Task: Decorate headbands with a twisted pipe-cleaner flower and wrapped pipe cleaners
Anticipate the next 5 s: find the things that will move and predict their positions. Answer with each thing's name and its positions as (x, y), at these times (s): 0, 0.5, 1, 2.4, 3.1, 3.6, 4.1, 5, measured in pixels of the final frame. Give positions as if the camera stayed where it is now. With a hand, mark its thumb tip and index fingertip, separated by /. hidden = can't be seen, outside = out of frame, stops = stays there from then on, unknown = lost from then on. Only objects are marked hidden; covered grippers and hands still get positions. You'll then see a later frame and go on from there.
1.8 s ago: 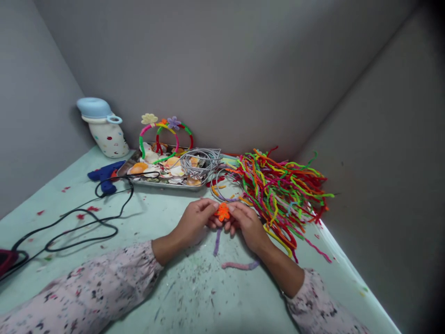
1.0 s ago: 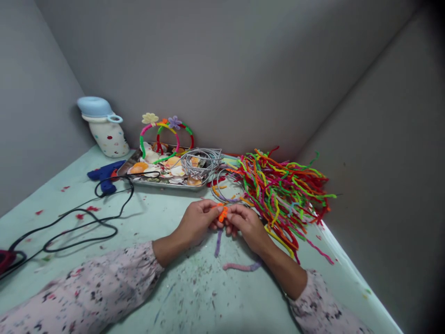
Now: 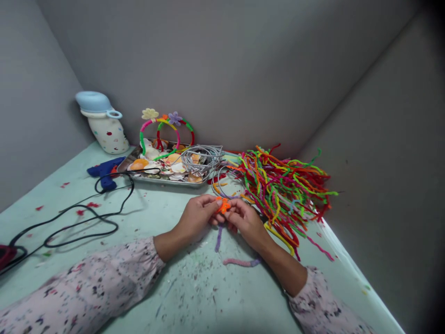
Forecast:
orange pipe-cleaner flower: (224, 205) (225, 210) (215, 195) (224, 209) (226, 214) (227, 215) (227, 212) (227, 209)
left hand: (225, 202)/(224, 205) (227, 205)/(226, 209) (216, 192)/(214, 197) (227, 212)/(229, 212) (226, 215)/(229, 217) (225, 217)/(229, 219) (226, 214)/(229, 216) (222, 204)/(225, 205)
right hand: (226, 213)/(226, 210) (224, 212)/(223, 212) (256, 195)/(250, 198) (231, 208)/(229, 205) (232, 211)/(229, 211) stops

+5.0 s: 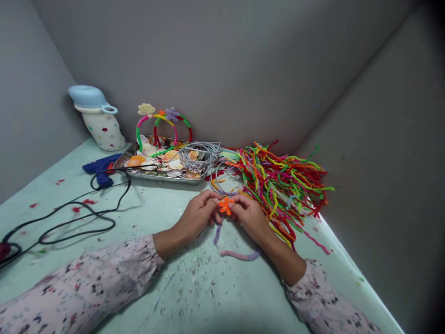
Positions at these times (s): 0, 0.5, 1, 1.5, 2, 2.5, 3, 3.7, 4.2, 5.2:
orange pipe-cleaner flower: (225, 205) (227, 206) (227, 208) (227, 210) (228, 206) (237, 198) (224, 196) (228, 202) (227, 202) (236, 193)
left hand: (220, 200)/(223, 201) (223, 203)/(222, 210) (223, 206)/(219, 214) (222, 208)/(218, 215) (223, 204)/(223, 206) (224, 201)/(226, 199) (224, 202)/(223, 206) (226, 207)/(226, 207) (225, 206)/(223, 200) (223, 205)/(222, 200)
right hand: (230, 205)/(228, 207) (228, 205)/(227, 209) (228, 206)/(227, 211) (227, 206)/(226, 212) (230, 203)/(227, 207) (238, 197)/(237, 199) (235, 198)/(229, 199) (231, 203)/(227, 202) (231, 203)/(229, 202) (239, 196)/(240, 194)

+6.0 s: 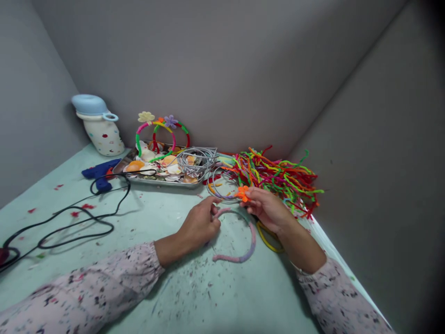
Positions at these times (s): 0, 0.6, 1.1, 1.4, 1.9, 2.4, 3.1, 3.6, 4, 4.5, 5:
orange pipe-cleaner flower: (243, 194) (241, 199) (236, 196) (232, 201) (227, 203) (228, 203) (228, 205) (228, 204) (225, 207) stops
pink and purple wrapped headband: (242, 259) (241, 250) (239, 254) (239, 254) (241, 254) (241, 256) (240, 259) (237, 259) (234, 263) stops
left hand: (214, 219)/(221, 204) (225, 208)/(226, 205) (224, 206)/(222, 205) (225, 207)/(223, 205) (225, 209)/(225, 200) (225, 209)/(224, 199) (225, 211)/(225, 200) (224, 212)/(226, 207) (219, 211)/(220, 213) (223, 214)/(224, 212) (218, 213)/(219, 215)
right hand: (244, 195)/(245, 193) (242, 200)/(241, 199) (238, 197)/(240, 200) (234, 200)/(235, 205) (230, 202)/(232, 201) (236, 198)/(232, 200) (230, 204)/(229, 208) (229, 204)/(231, 210) (227, 207)/(226, 212) stops

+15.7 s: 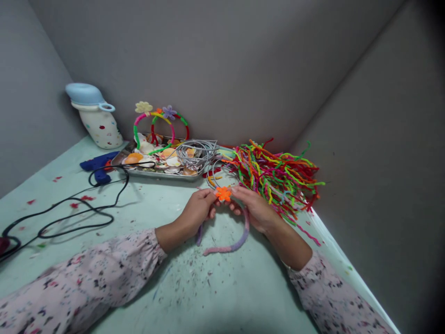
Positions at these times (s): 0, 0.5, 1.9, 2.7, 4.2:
pink and purple wrapped headband: (232, 248) (233, 245) (233, 255) (232, 255) (231, 260)
left hand: (220, 193)/(219, 203) (222, 193)/(220, 196) (226, 201)/(226, 199) (222, 193)/(222, 198) (222, 199)/(223, 203)
right hand: (230, 192)/(226, 196) (227, 198)/(224, 192) (228, 198)/(226, 196) (227, 201)/(224, 198) (229, 202)/(227, 202)

